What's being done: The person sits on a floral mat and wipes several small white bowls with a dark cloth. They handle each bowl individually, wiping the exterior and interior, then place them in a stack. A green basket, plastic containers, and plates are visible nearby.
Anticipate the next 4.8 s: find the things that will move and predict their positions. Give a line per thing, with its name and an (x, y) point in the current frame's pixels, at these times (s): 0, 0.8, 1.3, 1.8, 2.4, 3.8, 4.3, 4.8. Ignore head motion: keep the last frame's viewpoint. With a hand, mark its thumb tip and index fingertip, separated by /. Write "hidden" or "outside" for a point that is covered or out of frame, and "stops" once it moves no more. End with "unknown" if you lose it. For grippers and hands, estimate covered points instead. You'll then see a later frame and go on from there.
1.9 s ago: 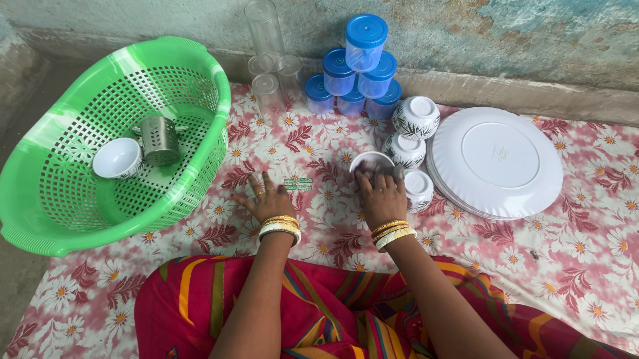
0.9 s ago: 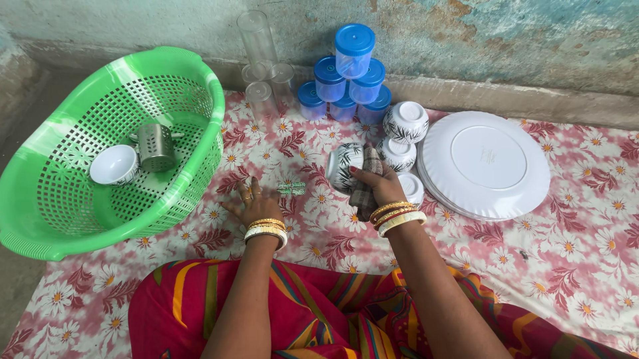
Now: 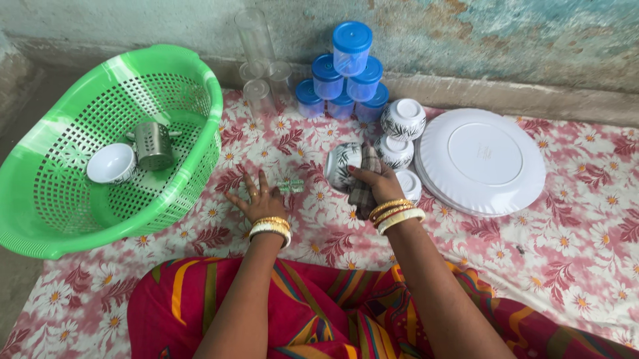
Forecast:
white bowl with leaf pattern: (344, 167) (347, 163) (351, 163) (350, 162) (320, 174) (311, 159) (309, 155) (297, 161)
dark checked cloth: (365, 182) (367, 180) (371, 179) (370, 178) (321, 183) (367, 161) (334, 183) (323, 154)
left hand: (281, 200)/(275, 188) (282, 202)/(285, 179) (275, 206)/(275, 185) (269, 193)/(261, 168) (298, 165)/(318, 169) (311, 174)/(291, 143) (308, 170)/(288, 142) (261, 150)/(299, 148)
right hand: (354, 169)/(357, 157) (357, 167)/(359, 158) (360, 167)/(362, 160) (359, 165)/(361, 156) (308, 201)/(320, 177) (402, 139)/(373, 136) (328, 182)/(325, 163) (334, 183)/(330, 164)

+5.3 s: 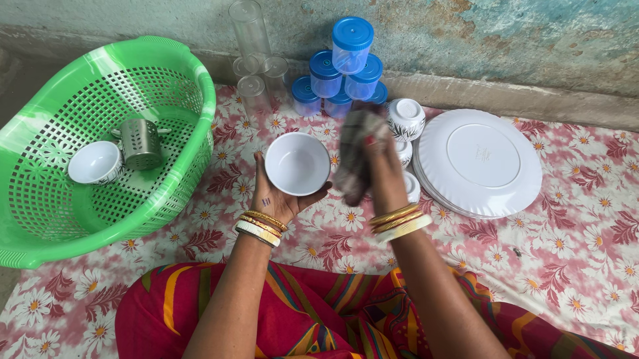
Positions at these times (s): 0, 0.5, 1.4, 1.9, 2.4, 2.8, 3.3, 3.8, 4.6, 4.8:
white bowl with leaf pattern: (297, 165) (312, 175) (280, 156) (305, 172) (328, 176) (294, 154) (327, 183) (340, 183) (322, 172) (332, 190)
dark checked cloth: (357, 152) (316, 171) (315, 155) (324, 153) (348, 206) (362, 145) (334, 148) (360, 155) (346, 190) (345, 149)
left hand: (254, 155)/(299, 149) (290, 162)/(311, 161) (250, 155)/(276, 153) (290, 163)/(309, 157) (327, 195)/(314, 152) (268, 159)/(282, 145) (319, 186)/(320, 159) (325, 192)/(323, 155) (311, 178)/(305, 144) (322, 183)/(321, 161)
right hand: (375, 144)/(376, 127) (304, 208)/(315, 165) (332, 178)/(339, 141) (323, 179)/(326, 147) (334, 184)/(327, 164) (390, 140)/(374, 123) (346, 172)/(345, 141) (357, 170)/(367, 148) (340, 175)/(352, 161) (349, 178)/(347, 157)

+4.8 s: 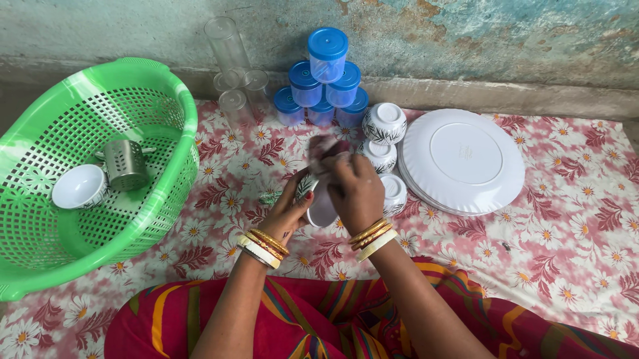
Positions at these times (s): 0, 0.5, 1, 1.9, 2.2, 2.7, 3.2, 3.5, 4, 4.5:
white bowl with leaf pattern: (318, 197) (276, 168) (294, 188) (279, 178) (258, 175) (276, 181) (292, 189) (296, 188) (293, 173) (313, 182)
dark checked cloth: (327, 156) (332, 160) (303, 159) (331, 174) (338, 166) (313, 187) (310, 195) (315, 198) (308, 167) (336, 196)
left hand: (307, 191)/(306, 169) (263, 172)/(253, 151) (285, 181)/(289, 160) (242, 170)/(271, 162) (216, 171)/(249, 158) (239, 173)/(271, 166) (266, 175)/(299, 170) (270, 175)/(297, 171) (289, 182)/(286, 160) (316, 201)/(302, 159)
right hand: (334, 185)/(330, 164) (325, 179)/(336, 155) (306, 196)/(307, 168) (360, 159)/(344, 150) (362, 151)/(363, 143) (317, 208)/(304, 148) (308, 192)/(320, 144) (309, 195)/(334, 176) (315, 183)/(317, 172) (329, 183)/(321, 165)

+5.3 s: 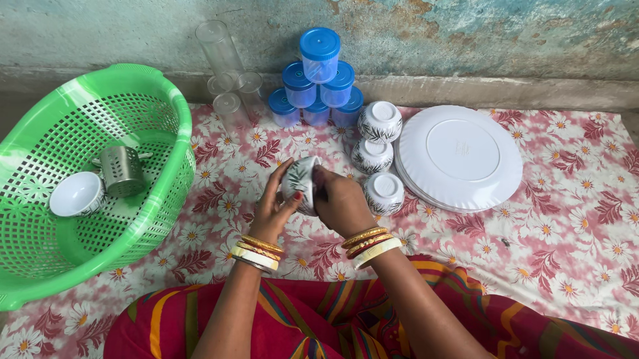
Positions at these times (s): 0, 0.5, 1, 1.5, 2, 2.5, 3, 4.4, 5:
white bowl with leaf pattern: (302, 184) (299, 175) (287, 186) (294, 175) (297, 185) (288, 176) (306, 180) (285, 185) (284, 184)
dark checked cloth: (321, 187) (330, 180) (298, 197) (310, 182) (318, 204) (288, 196) (331, 199) (315, 203) (314, 202)
left hand: (302, 193)/(291, 158) (296, 189)/(285, 157) (266, 176)/(278, 168) (273, 178)/(292, 170) (280, 183)/(284, 164) (258, 176)/(285, 173) (311, 197)/(292, 164) (292, 187)/(276, 163) (289, 185)/(276, 164)
right hand: (315, 190)/(312, 174) (325, 169)/(324, 154) (293, 222)/(297, 199) (290, 196)/(300, 185) (307, 184)/(305, 180) (290, 217)/(289, 191) (330, 169)/(319, 175) (302, 201)/(303, 192) (300, 202)/(299, 189)

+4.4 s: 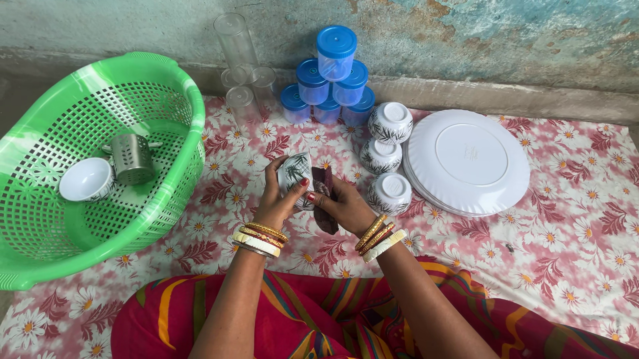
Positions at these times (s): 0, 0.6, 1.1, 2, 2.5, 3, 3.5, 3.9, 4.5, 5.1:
white bowl with leaf pattern: (296, 181) (295, 179) (294, 181) (295, 182) (294, 181) (296, 180) (300, 181) (295, 178) (318, 182) (280, 175)
dark checked cloth: (324, 199) (323, 199) (323, 199) (322, 200) (321, 200) (323, 198) (328, 197) (307, 187) (338, 200) (324, 171)
left hand: (303, 182)/(287, 159) (301, 181)/(288, 159) (302, 181)/(288, 161) (297, 180)/(288, 161) (302, 184)/(289, 160) (301, 181)/(288, 159) (300, 182)/(290, 159) (275, 169)/(291, 169) (313, 186)/(307, 164) (274, 169)/(272, 167)
right hand: (312, 197)/(312, 188) (310, 198)/(309, 185) (310, 197)/(310, 187) (310, 198)/(310, 189) (309, 198)/(309, 188) (309, 195)/(310, 189) (315, 188)/(313, 182) (297, 216)/(306, 169) (334, 173)/(328, 174) (324, 184)/(325, 158)

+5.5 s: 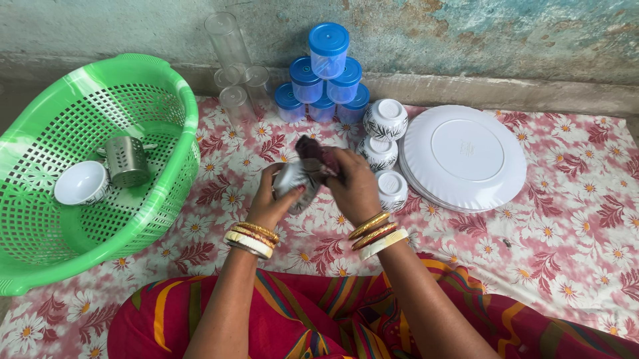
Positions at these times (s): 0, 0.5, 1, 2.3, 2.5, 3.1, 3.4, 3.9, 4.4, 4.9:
white bowl with leaf pattern: (298, 184) (304, 187) (285, 176) (318, 188) (306, 181) (304, 184) (313, 183) (309, 182) (312, 186) (309, 173)
dark checked cloth: (316, 157) (323, 153) (281, 171) (336, 213) (323, 200) (311, 202) (324, 199) (319, 196) (320, 199) (328, 178)
left hand: (300, 190)/(286, 166) (299, 184)/(297, 168) (262, 169)/(284, 170) (312, 200)/(304, 165) (280, 176)/(299, 159) (287, 176)/(298, 166) (298, 183)/(299, 163) (283, 175)/(292, 174) (290, 178)/(304, 167) (290, 180)/(298, 174)
right hand: (331, 179)/(329, 157) (337, 175)/(333, 150) (302, 197)/(290, 166) (321, 197)/(320, 188) (320, 192)/(312, 175) (314, 205)/(305, 192) (320, 188)/(316, 178) (313, 191)/(309, 173) (314, 190)/(316, 174) (324, 178)/(320, 166)

